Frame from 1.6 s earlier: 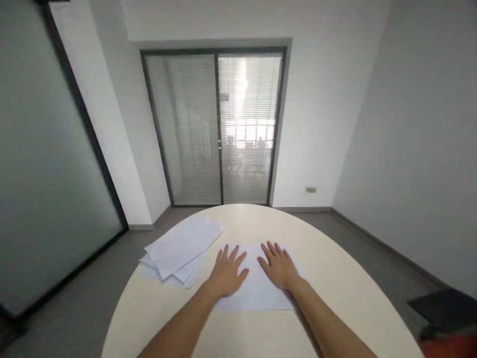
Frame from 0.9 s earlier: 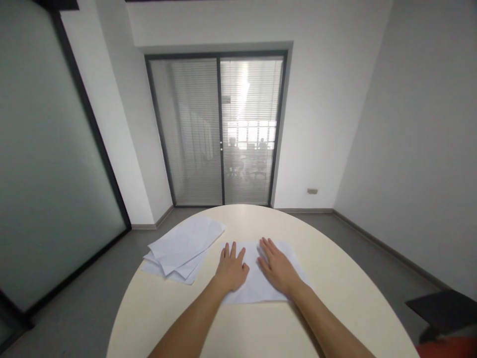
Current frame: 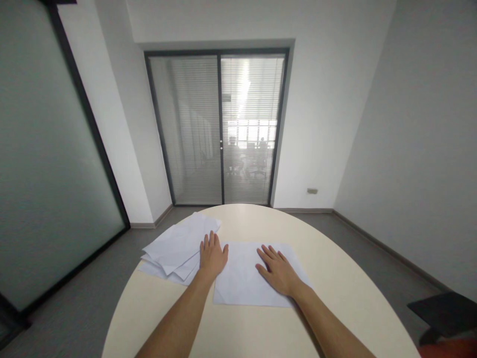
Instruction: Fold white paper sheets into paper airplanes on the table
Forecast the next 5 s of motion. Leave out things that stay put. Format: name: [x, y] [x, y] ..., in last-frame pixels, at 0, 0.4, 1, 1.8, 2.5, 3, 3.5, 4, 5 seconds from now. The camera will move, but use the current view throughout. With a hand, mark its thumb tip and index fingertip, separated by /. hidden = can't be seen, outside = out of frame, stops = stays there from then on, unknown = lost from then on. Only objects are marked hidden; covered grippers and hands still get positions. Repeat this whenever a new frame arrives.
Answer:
white paper sheet: [259, 272] [257, 271] [259, 271] [257, 269] [256, 267] [258, 266] [260, 266] [261, 265] [266, 246]
left hand: [225, 245]/[216, 235] [250, 265]/[247, 250] [245, 261]/[241, 247] [241, 259]/[235, 246] [248, 266]/[246, 252] [242, 255]/[238, 258] [244, 263]/[244, 252] [240, 260]/[237, 247] [232, 239]/[232, 235]
right hand: [257, 265]/[259, 249] [254, 265]/[253, 250] [253, 268]/[254, 252] [268, 259]/[268, 247] [268, 259]/[268, 250] [272, 263]/[268, 253] [276, 264]/[279, 251] [282, 254]/[278, 251] [290, 248]/[290, 241]

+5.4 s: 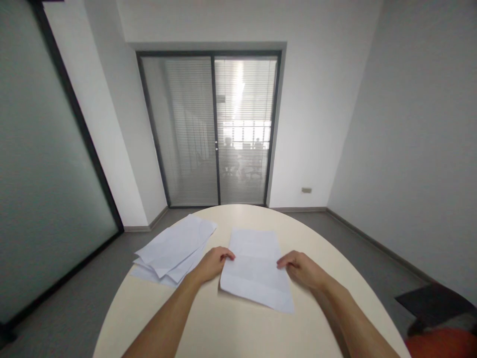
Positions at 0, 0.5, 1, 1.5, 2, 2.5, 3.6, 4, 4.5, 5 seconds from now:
white paper sheet: [256, 266] [254, 268] [249, 261] [251, 257] [255, 252] [253, 248] [250, 249] [253, 263] [250, 272] [249, 269]
left hand: [225, 260]/[234, 260] [241, 272]/[244, 256] [237, 265]/[238, 251] [235, 266]/[245, 259] [241, 269]/[246, 266] [234, 253]/[230, 258] [228, 254]/[221, 236] [243, 270]/[241, 251] [247, 272]/[245, 254] [239, 263]/[242, 249]
right hand: [286, 266]/[279, 268] [262, 272]/[259, 254] [262, 311]/[253, 260] [267, 287]/[261, 264] [273, 267]/[267, 260] [279, 258]/[277, 262] [274, 255]/[272, 241] [272, 261]/[266, 257] [249, 271]/[249, 254] [252, 271]/[247, 259]

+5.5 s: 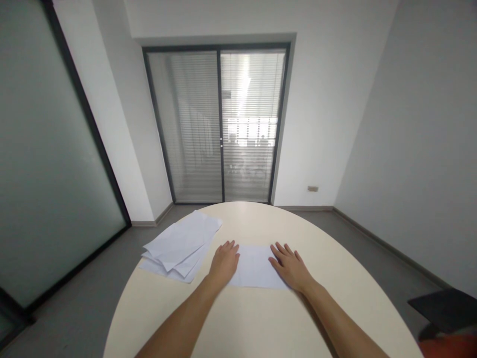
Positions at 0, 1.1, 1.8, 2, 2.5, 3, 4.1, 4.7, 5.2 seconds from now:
white paper sheet: [256, 266] [253, 258] [254, 256] [252, 254] [254, 254] [255, 251] [253, 247] [253, 246] [262, 242]
left hand: [237, 254]/[240, 247] [245, 260]/[241, 246] [255, 274]/[259, 263] [256, 272]/[259, 263] [255, 272]/[258, 263] [252, 263]/[256, 263] [245, 261]/[247, 262] [246, 257]/[248, 259] [234, 239]/[232, 235]
right hand: [270, 259]/[272, 247] [260, 275]/[259, 253] [261, 278]/[260, 254] [260, 275]/[255, 259] [265, 274]/[258, 264] [273, 273]/[262, 265] [279, 256]/[275, 254] [278, 254]/[276, 256] [289, 241]/[285, 241]

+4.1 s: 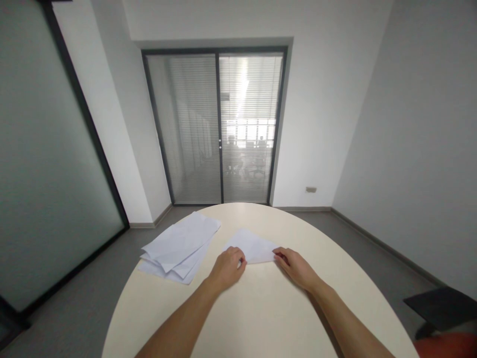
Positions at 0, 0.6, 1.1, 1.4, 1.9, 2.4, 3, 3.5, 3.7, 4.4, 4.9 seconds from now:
white paper sheet: [250, 248] [251, 247] [259, 243] [257, 257] [257, 270] [260, 270] [259, 267] [254, 266] [253, 266] [257, 276] [256, 274]
left hand: [243, 261]/[245, 263] [244, 258]/[246, 260] [232, 240]/[230, 236] [228, 236]/[224, 234] [250, 271]/[249, 254] [252, 276]/[252, 255] [248, 270]/[255, 259] [248, 270]/[247, 250] [248, 269]/[246, 246] [254, 283]/[260, 267] [257, 276]/[258, 259]
right hand: [276, 256]/[272, 255] [275, 254]/[273, 256] [285, 241]/[282, 241] [281, 243]/[278, 244] [270, 257]/[267, 244] [270, 265]/[274, 249] [274, 260]/[272, 244] [270, 259]/[269, 238] [265, 263]/[259, 251] [259, 266]/[254, 253] [264, 273]/[254, 255]

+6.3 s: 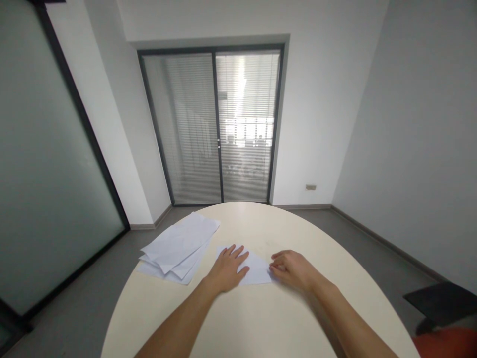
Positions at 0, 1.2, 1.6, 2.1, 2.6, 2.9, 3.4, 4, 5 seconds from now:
white paper sheet: [250, 267] [254, 271] [251, 266] [251, 266] [250, 267] [250, 266] [253, 267] [257, 271] [261, 278]
left hand: [248, 268]/[249, 254] [252, 270]/[256, 261] [238, 259]/[238, 248] [237, 258]/[237, 249] [235, 258]/[243, 243] [235, 257]/[240, 237] [242, 263]/[251, 243] [247, 271]/[257, 271] [255, 273]/[255, 256]
right hand: [273, 267]/[276, 275] [268, 261]/[262, 262] [268, 261]/[263, 259] [267, 261]/[265, 261] [263, 265]/[254, 258] [263, 266]/[254, 257] [265, 265]/[258, 250] [263, 265]/[256, 260] [261, 268]/[257, 253]

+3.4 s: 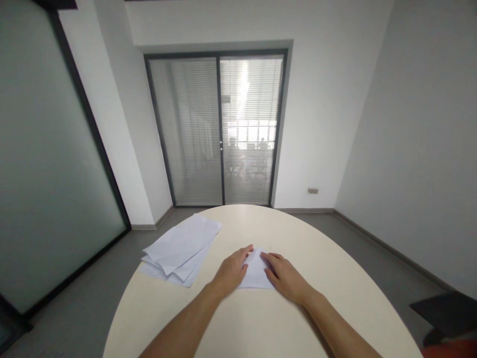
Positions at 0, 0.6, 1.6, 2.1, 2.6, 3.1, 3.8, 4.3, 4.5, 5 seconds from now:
white paper sheet: [256, 271] [260, 275] [264, 283] [263, 278] [264, 282] [263, 281] [259, 269] [257, 273] [257, 272] [259, 269]
left hand: [245, 267]/[254, 246] [250, 275]/[260, 275] [258, 277]/[258, 259] [254, 273]/[249, 254] [258, 289]/[265, 269] [257, 282]/[261, 266] [256, 285]/[256, 261] [257, 291]/[261, 265] [259, 288]/[262, 265] [259, 284]/[256, 261]
right hand: [268, 269]/[261, 254] [266, 269]/[259, 264] [264, 272]/[259, 256] [268, 267]/[265, 255] [262, 270]/[256, 259] [263, 271]/[261, 256] [268, 265]/[263, 260] [258, 272]/[255, 257] [258, 278]/[258, 256] [263, 279]/[262, 254]

